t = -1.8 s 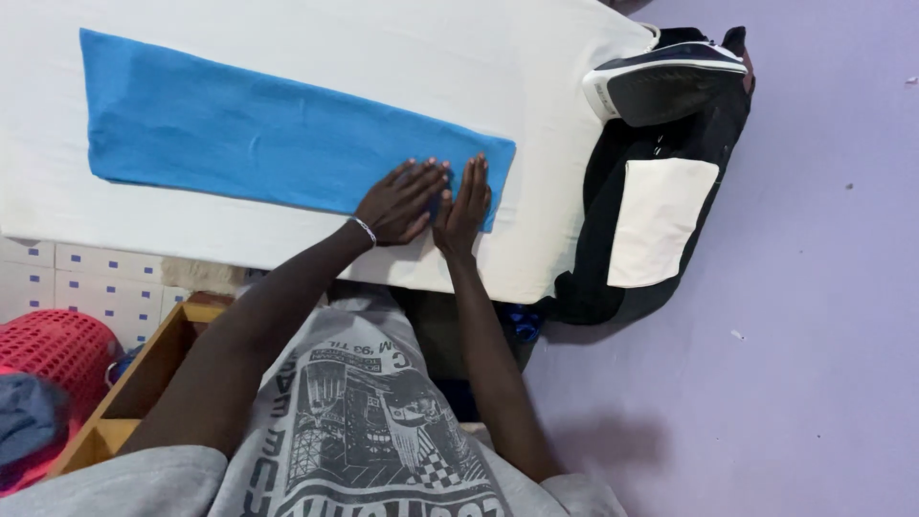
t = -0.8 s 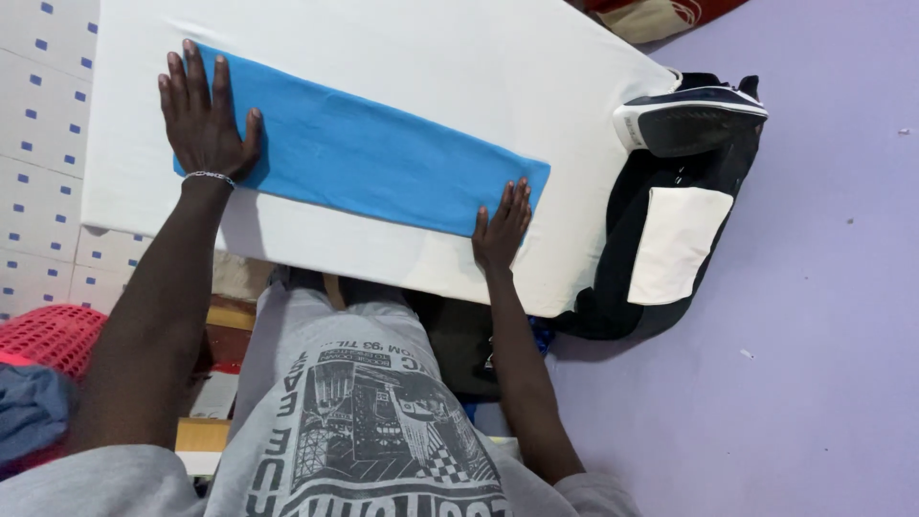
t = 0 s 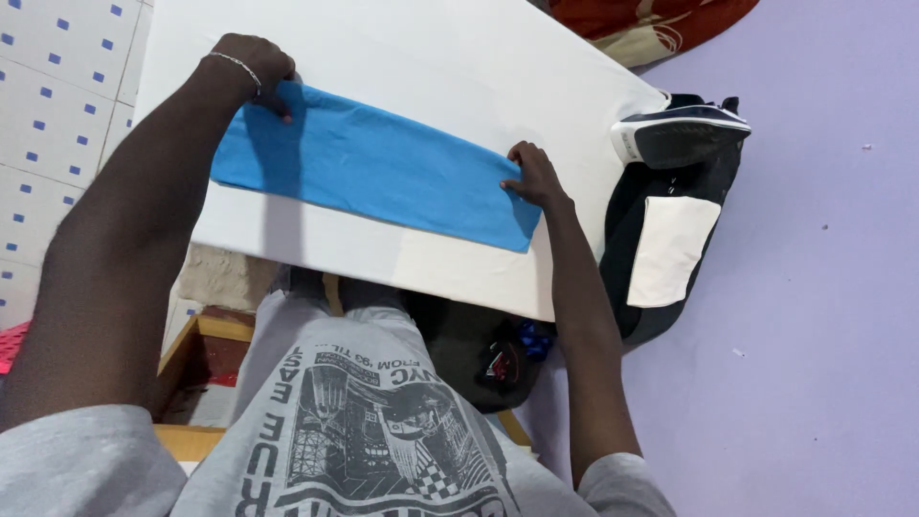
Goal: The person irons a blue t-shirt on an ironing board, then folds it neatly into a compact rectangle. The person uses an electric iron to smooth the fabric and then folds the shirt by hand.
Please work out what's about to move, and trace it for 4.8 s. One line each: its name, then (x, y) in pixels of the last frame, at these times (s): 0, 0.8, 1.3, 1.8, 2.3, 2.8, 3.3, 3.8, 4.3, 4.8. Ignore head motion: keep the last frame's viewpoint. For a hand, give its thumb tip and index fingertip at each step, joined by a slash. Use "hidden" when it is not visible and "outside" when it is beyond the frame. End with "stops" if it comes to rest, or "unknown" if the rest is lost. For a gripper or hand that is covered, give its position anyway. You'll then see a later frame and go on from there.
blue t-shirt: (376, 161) (420, 136) (385, 176) (383, 196) (384, 200) (386, 211) (385, 213) (427, 220) (426, 215) (423, 205)
left hand: (285, 125)/(288, 88) (238, 79)/(244, 65) (244, 192)/(258, 187) (216, 225)/(235, 219) (256, 185)/(223, 187) (245, 179)/(235, 187) (267, 181)/(269, 189) (356, 218)/(359, 186) (385, 238)/(377, 202) (369, 246)/(377, 227)
right hand: (501, 186)/(512, 162) (581, 211)/(578, 192) (521, 245)/(512, 239) (541, 262)/(534, 262) (374, 224)/(375, 199) (336, 217)/(340, 185) (335, 195)/(340, 162) (372, 190)/(364, 178) (375, 169)/(377, 167) (375, 161)/(386, 138)

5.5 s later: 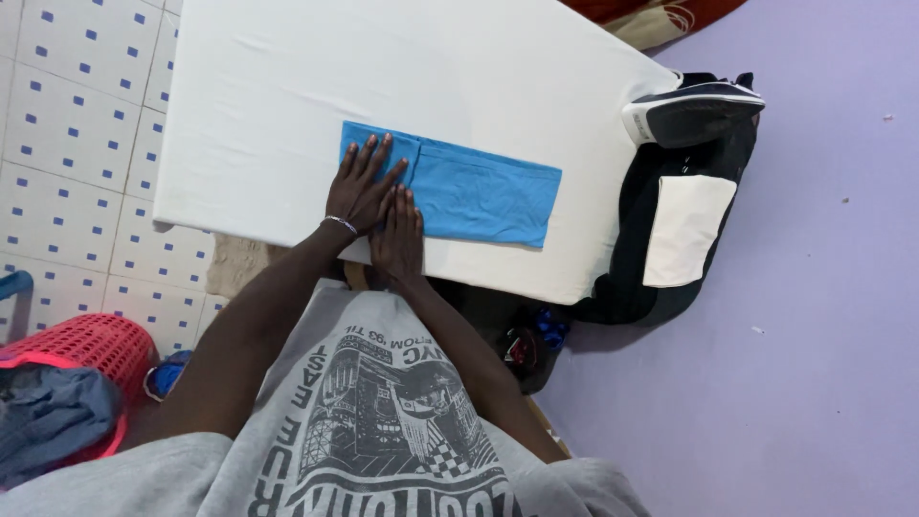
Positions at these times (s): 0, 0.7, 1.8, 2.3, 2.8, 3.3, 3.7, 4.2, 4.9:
blue t-shirt: (448, 188) (448, 188) (458, 187) (475, 191) (490, 201) stops
left hand: (394, 188)/(405, 157) (416, 190)/(416, 150) (376, 200)/(345, 181) (407, 191)/(386, 189) (479, 206)/(460, 197) (483, 207)/(469, 196) (476, 202)/(473, 192) (444, 257)/(462, 208) (433, 256)/(459, 213)
right hand: (372, 228)/(394, 193) (398, 215)/(424, 182) (433, 178)/(432, 147) (446, 172)/(438, 146) (481, 177)/(460, 171) (486, 236)/(462, 221) (459, 244)/(453, 237) (459, 241)/(465, 239) (459, 216)/(478, 191)

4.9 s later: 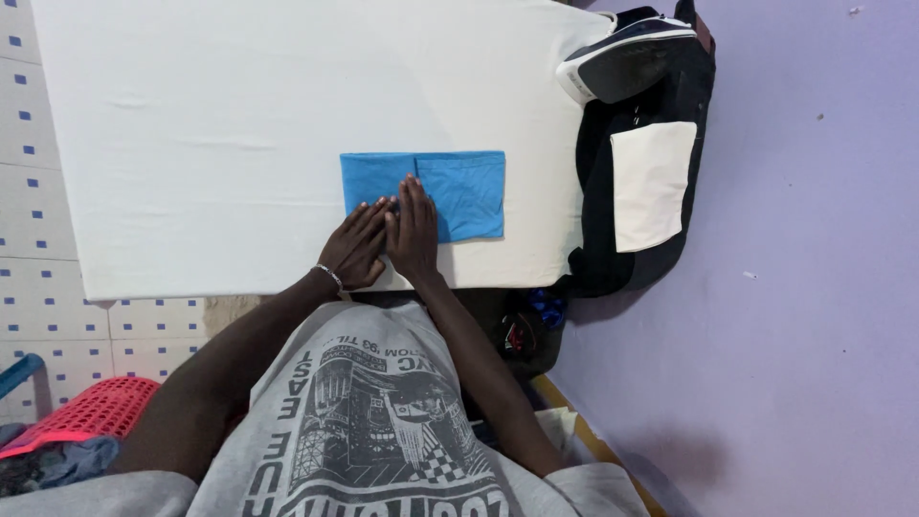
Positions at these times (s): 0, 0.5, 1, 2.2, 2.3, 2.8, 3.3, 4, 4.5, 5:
blue t-shirt: (424, 197) (424, 197) (424, 197) (427, 196) (421, 196) (390, 205) (397, 204) (395, 201) (396, 201) (386, 193)
left hand: (379, 258)/(394, 210) (392, 201)/(390, 166) (387, 200)/(389, 166) (377, 175)/(356, 178) (371, 176)/(351, 180) (338, 199)/(340, 168) (336, 196)/(368, 170) (386, 172)/(393, 152) (373, 155)/(350, 131) (380, 229)/(364, 233)
right hand: (392, 212)/(406, 183) (394, 196)/(410, 166) (393, 195)/(410, 163) (358, 240)/(395, 209) (369, 245)/(394, 208) (351, 265)/(364, 227) (378, 253)/(382, 233) (403, 238)/(429, 229) (426, 233)/(448, 228) (411, 223)/(423, 216)

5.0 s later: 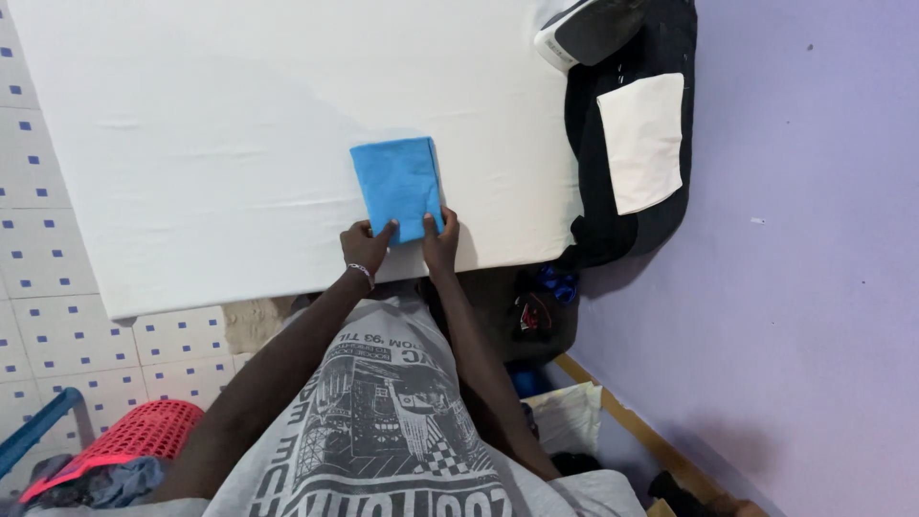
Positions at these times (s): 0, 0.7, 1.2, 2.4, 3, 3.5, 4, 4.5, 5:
blue t-shirt: (398, 188) (373, 193) (367, 179) (367, 179) (367, 179) (367, 179) (367, 179) (376, 177) (360, 184)
left hand: (396, 223)/(381, 231) (360, 221)/(324, 216) (370, 187)/(359, 147) (364, 171)/(350, 135) (363, 177)/(348, 139) (359, 193)/(326, 161) (366, 216)/(335, 185) (371, 202)/(337, 207) (351, 204)/(351, 191)
right hand: (426, 215)/(436, 208) (403, 224)/(422, 216) (360, 182)/(370, 149) (366, 172)/(371, 139) (370, 178)/(370, 144) (371, 204)/(383, 169) (372, 224)/(387, 188) (399, 206)/(418, 189) (389, 206)/(393, 201)

